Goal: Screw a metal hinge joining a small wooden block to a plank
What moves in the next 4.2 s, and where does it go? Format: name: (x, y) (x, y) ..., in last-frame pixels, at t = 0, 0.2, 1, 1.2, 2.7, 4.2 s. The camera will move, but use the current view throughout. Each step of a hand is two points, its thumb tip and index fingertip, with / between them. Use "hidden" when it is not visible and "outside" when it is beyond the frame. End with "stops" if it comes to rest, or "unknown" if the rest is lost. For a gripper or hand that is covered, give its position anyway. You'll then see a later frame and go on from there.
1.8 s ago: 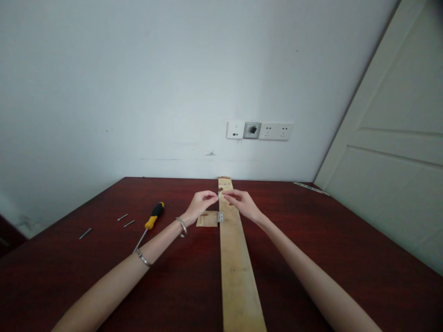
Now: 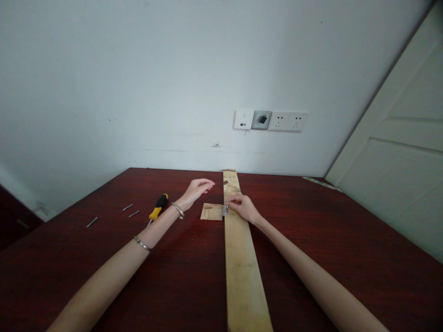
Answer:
metal screw: (134, 214) (134, 214) (134, 214) (134, 214) (136, 213) (221, 195)
left hand: (214, 184)/(215, 185) (214, 184)/(215, 185) (215, 186)/(216, 187) (215, 186)/(217, 187) (133, 216)/(133, 214) (221, 199)/(221, 200)

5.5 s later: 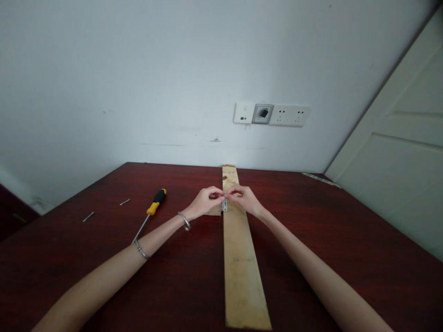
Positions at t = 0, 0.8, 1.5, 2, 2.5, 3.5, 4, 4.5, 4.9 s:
metal screw: (88, 217) (88, 217) (88, 217) (88, 217) (82, 220) (170, 187) (224, 185) stops
left hand: (224, 199)/(225, 197) (217, 191)/(219, 187) (217, 190)/(219, 188) (185, 190)/(187, 190) (93, 216)/(85, 218) (169, 189)/(170, 191) (224, 189)/(224, 189) stops
right hand: (226, 196)/(226, 197) (225, 208)/(226, 206) (227, 208)/(226, 205) (232, 200)/(232, 200) (234, 193)/(234, 193) (232, 189)/(230, 189) (230, 186)/(228, 186) (227, 187)/(225, 188) (225, 189)/(226, 189)

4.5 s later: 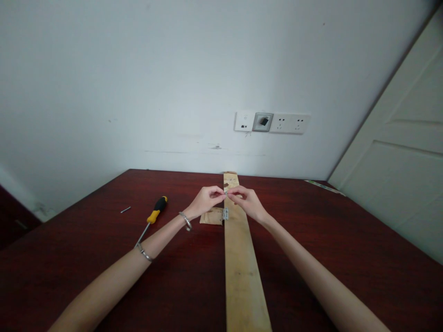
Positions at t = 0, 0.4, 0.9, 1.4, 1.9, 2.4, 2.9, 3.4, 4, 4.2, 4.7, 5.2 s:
metal screw: (226, 194) (225, 196) (230, 198) (231, 197) (230, 199) (227, 202) (221, 209) (220, 209) (221, 211) (221, 211) hidden hidden
left hand: (226, 197)/(227, 198) (226, 199)/(226, 198) (220, 222)/(221, 205) (218, 228)/(219, 210) (218, 227)/(219, 210) (219, 227)/(221, 209) (219, 226)/(219, 210) (220, 226)/(219, 211) (220, 226)/(220, 209) stops
right hand: (228, 196)/(226, 196) (226, 198)/(227, 197) (229, 198)/(232, 199) (230, 197)/(233, 199) (230, 199)/(232, 201) (227, 202)/(227, 203) (223, 206)/(222, 206) (222, 206)/(221, 206) (223, 209)/(222, 209) (224, 209)/(222, 208) (229, 204)/(225, 201) (229, 202)/(226, 201)

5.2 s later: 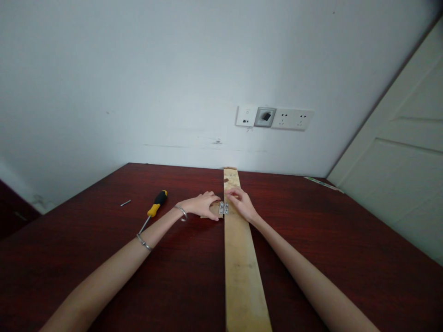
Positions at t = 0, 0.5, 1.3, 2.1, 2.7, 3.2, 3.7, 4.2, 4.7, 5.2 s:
metal screw: (125, 203) (125, 203) (121, 205) (132, 199) (213, 193) (222, 193) (222, 193) (223, 203) (221, 211) (220, 211)
left hand: (218, 222)/(221, 201) (208, 192)/(212, 182) (120, 205)/(121, 205) (129, 200)/(129, 201) (212, 193)/(213, 194) (223, 191)/(223, 191) (224, 191)/(224, 191) (217, 213)/(218, 195) (216, 224)/(220, 199) (216, 221)/(221, 200)
right hand: (229, 196)/(226, 195) (229, 196)/(225, 196) (227, 199)/(225, 202) (227, 199)/(225, 202) (228, 194)/(226, 194) (223, 194)/(223, 190) (223, 192)/(224, 190) (223, 197)/(225, 197) (221, 209)/(221, 207) (221, 212)/(220, 210)

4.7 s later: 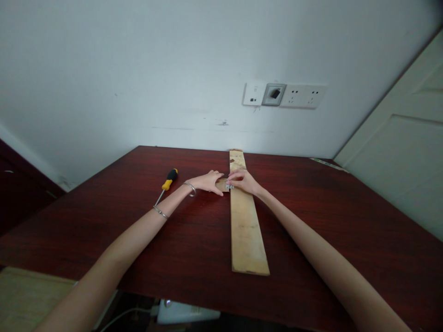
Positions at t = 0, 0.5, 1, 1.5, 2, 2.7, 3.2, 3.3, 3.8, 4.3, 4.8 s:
yellow and black screwdriver: (167, 185) (167, 185) (167, 185) (167, 185) (167, 185) (167, 185) (167, 185) (167, 185) (166, 185) (176, 164) (226, 138)
left hand: (222, 197)/(225, 177) (222, 194)/(226, 177) (222, 194)/(226, 175) (222, 194)/(226, 175) (222, 194)/(226, 174) (221, 194)/(226, 174) (202, 165)/(202, 156) (187, 163)/(188, 157) (177, 176)/(170, 177) (185, 154)/(182, 156) (234, 123)/(231, 113)
right hand: (227, 183)/(227, 182) (226, 185)/(226, 184) (226, 186)/(227, 186) (227, 187)/(226, 185) (227, 187)/(227, 186) (235, 174)/(232, 173) (238, 163)/(236, 164) (238, 160)/(236, 161) (238, 155)/(234, 157) (239, 150)/(236, 150) (236, 139)/(236, 120)

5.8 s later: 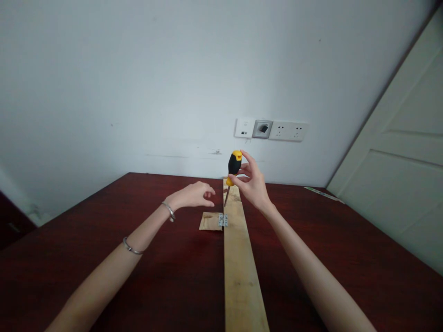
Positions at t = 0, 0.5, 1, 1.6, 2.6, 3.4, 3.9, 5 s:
yellow and black screwdriver: (230, 181) (226, 186) stops
left hand: (214, 206)/(215, 197) (217, 237)/(221, 212) (217, 236)/(219, 216) (217, 235)/(219, 216) (217, 233)/(225, 215) stops
right hand: (232, 176)/(241, 151) (227, 181)/(234, 157) (224, 184)/(232, 160) (224, 184)/(231, 161) (224, 184)/(232, 161) (225, 184)/(232, 161) (225, 184)/(232, 162) (226, 187)/(232, 161)

